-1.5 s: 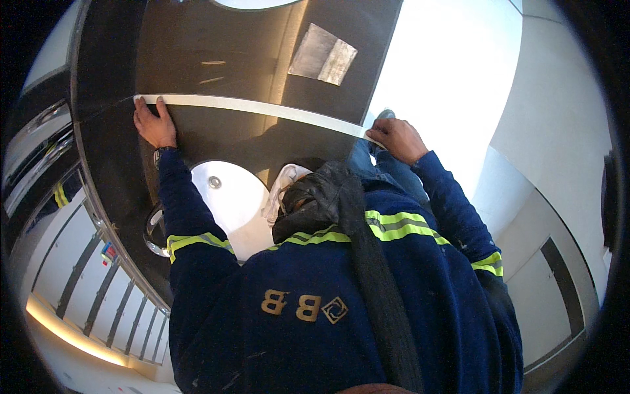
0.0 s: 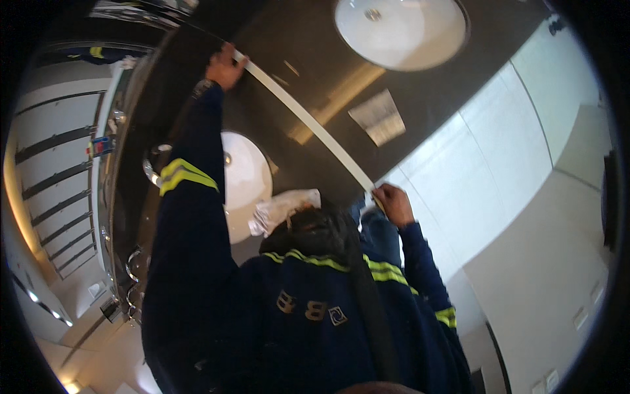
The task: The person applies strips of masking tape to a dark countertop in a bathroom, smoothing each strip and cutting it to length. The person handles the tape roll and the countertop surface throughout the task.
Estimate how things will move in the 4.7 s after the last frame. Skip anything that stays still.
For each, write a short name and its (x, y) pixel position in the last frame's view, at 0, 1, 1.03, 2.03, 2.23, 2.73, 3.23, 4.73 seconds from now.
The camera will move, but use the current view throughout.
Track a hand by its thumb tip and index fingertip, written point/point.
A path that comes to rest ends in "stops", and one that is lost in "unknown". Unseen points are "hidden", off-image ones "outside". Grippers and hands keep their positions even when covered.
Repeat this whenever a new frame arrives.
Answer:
roll of cream masking tape: (379, 202) (382, 211) (382, 211) (382, 196) (377, 192) (374, 194) (376, 202) (362, 173)
left hand: (245, 60)/(232, 43) (350, 196)/(358, 167) (350, 196)/(358, 168) (364, 188)/(358, 170) (369, 184)/(357, 173) (359, 177)/(356, 172) (353, 173)/(355, 171) (356, 173)/(355, 170)
right hand: (373, 190)/(380, 195) (378, 203)/(375, 198) (379, 203)/(376, 197) (384, 197)/(376, 193) (380, 193)/(372, 188) (376, 198)/(369, 192) (378, 217)/(378, 206) (364, 169)/(357, 167)

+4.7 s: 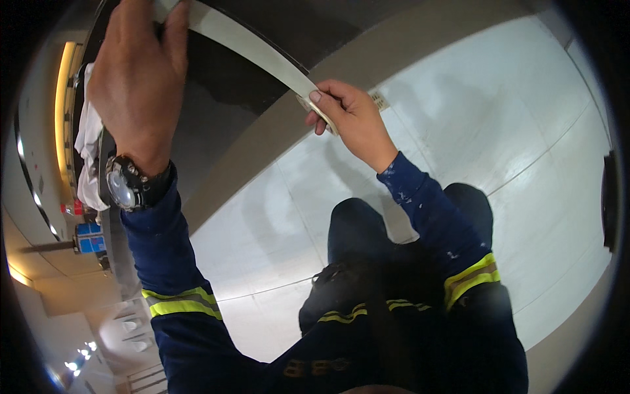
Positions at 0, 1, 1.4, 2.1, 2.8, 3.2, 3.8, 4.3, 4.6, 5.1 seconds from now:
roll of cream masking tape: (321, 115) (322, 99) (321, 105) (322, 100) (326, 101) (335, 111) (336, 113) (334, 92) (330, 88) (317, 82)
flat metal scraper with taped grip: outside outside outside outside outside outside outside outside hidden (337, 110)
left hand: (179, 9)/outside (187, 7)/outside (189, 3)/outside outside (242, 30)/outside (297, 118)/(310, 76) (325, 131)/(311, 110) (314, 78)/(318, 71) (315, 74)/(323, 72) (312, 78)/(322, 82)
right hand: (314, 94)/(307, 98) (311, 83)/(308, 96) (309, 89)/(307, 102) (309, 82)/(308, 96) (313, 82)/(311, 93) (316, 85)/(315, 88) unknown

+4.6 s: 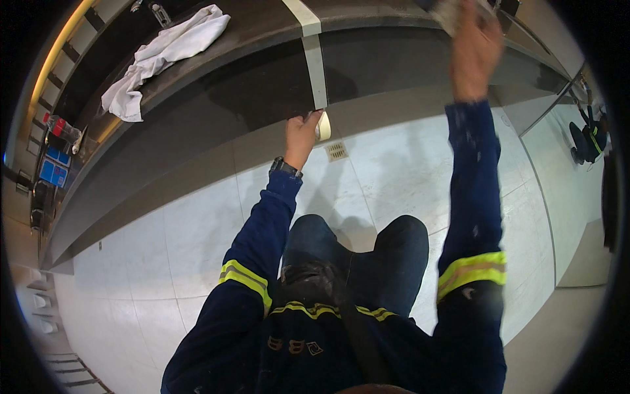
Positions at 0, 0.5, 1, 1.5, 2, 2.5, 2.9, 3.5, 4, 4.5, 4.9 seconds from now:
roll of cream masking tape: (323, 125) (313, 118) (306, 124) (300, 129) (294, 135) (315, 72) outside outside outside outside outside
flat metal scraper with taped grip: (448, 10) (326, 140) (329, 131) (322, 132) (324, 125) (379, 3) (375, 22) outside stops
left hand: (318, 111)/(322, 112) (311, 114)/(316, 119) (311, 126)/(313, 129) (305, 127)/(307, 129) (298, 121)/(299, 115) (402, 205)/(406, 202) outside outside outside outside outside
right hand: (446, 11)/(447, 9) (341, 133)/(336, 129) (339, 122)/(335, 119) (333, 121)/(329, 118) (337, 114)/(332, 113) outside (388, 3)/outside outside outside outside outside

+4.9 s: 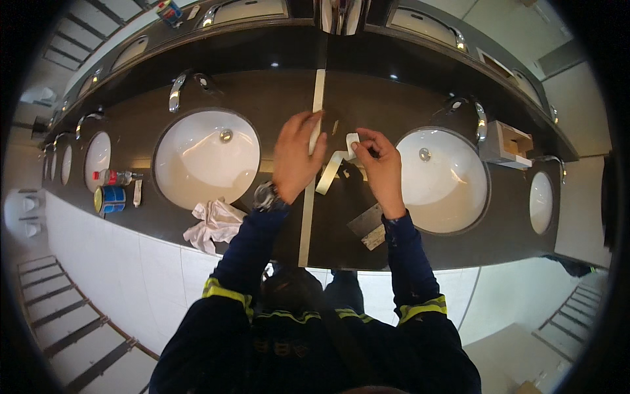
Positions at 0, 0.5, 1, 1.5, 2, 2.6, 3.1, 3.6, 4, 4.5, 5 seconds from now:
roll of cream masking tape: (328, 175) (357, 186) (358, 214) (342, 281) (327, 282) (327, 279) (317, 277) stops
left hand: (324, 141)/(324, 118) (359, 209)/(353, 191) (376, 218)/(354, 197) (355, 299)/(346, 290) (335, 295)/(324, 284) (336, 292)/(325, 282) (328, 290)/(316, 281) stops
right hand: (355, 142)/(356, 129) (364, 168)/(362, 159) (393, 161)/(387, 154) (374, 64)/(373, 65) (335, 68)/(334, 61) (340, 71)/(334, 66) stops

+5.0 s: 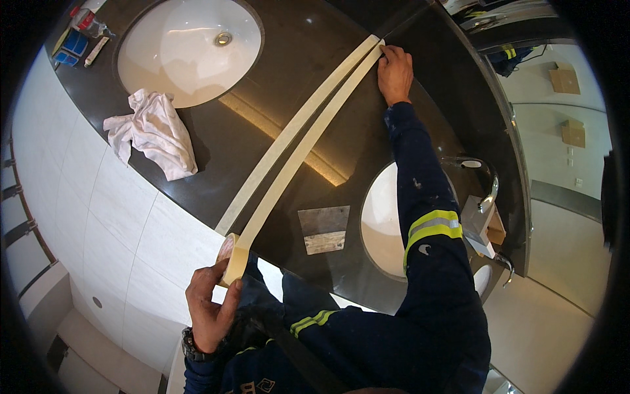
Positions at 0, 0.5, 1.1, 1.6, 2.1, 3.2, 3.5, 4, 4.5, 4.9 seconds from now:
left hand: (239, 281)/(230, 265) (238, 280)/(229, 263) (237, 279)/(227, 261) (230, 275)/(226, 259) (219, 268)/(227, 259) (220, 264)/(228, 256) (221, 262)/(228, 254) (221, 261)/(227, 253) (221, 256)/(230, 249) (223, 255)/(225, 241)
right hand: (384, 57)/(383, 46) (384, 57)/(382, 46) (384, 56)/(381, 45) (387, 56)/(382, 44) (387, 54)/(382, 42) (391, 54)/(386, 42) (391, 53)/(386, 41) (391, 54)/(387, 41) (367, 85)/(363, 65) (387, 59)/(383, 43)

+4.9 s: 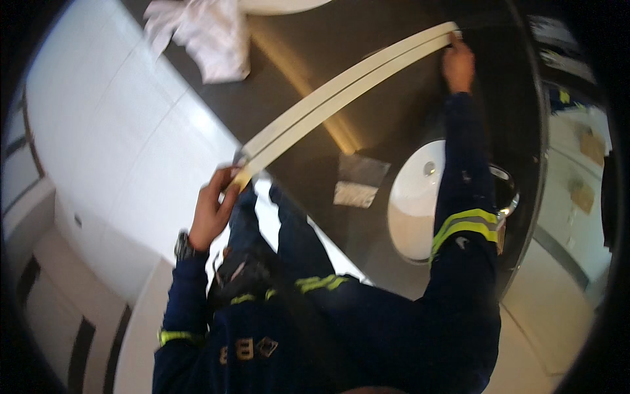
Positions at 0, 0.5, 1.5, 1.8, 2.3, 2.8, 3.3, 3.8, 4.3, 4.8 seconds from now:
left hand: (237, 184)/(242, 169) (252, 176)/(256, 164) (249, 173)/(254, 188) (250, 170)/(254, 186) (252, 170)/(257, 185) (252, 171)/(257, 183) (248, 170)/(249, 187) (248, 171)/(249, 184) (245, 168)/(255, 166) (204, 173)/(213, 156)
right hand: (450, 47)/(450, 32) (415, 62)/(413, 41) (389, 71)/(403, 46) stops

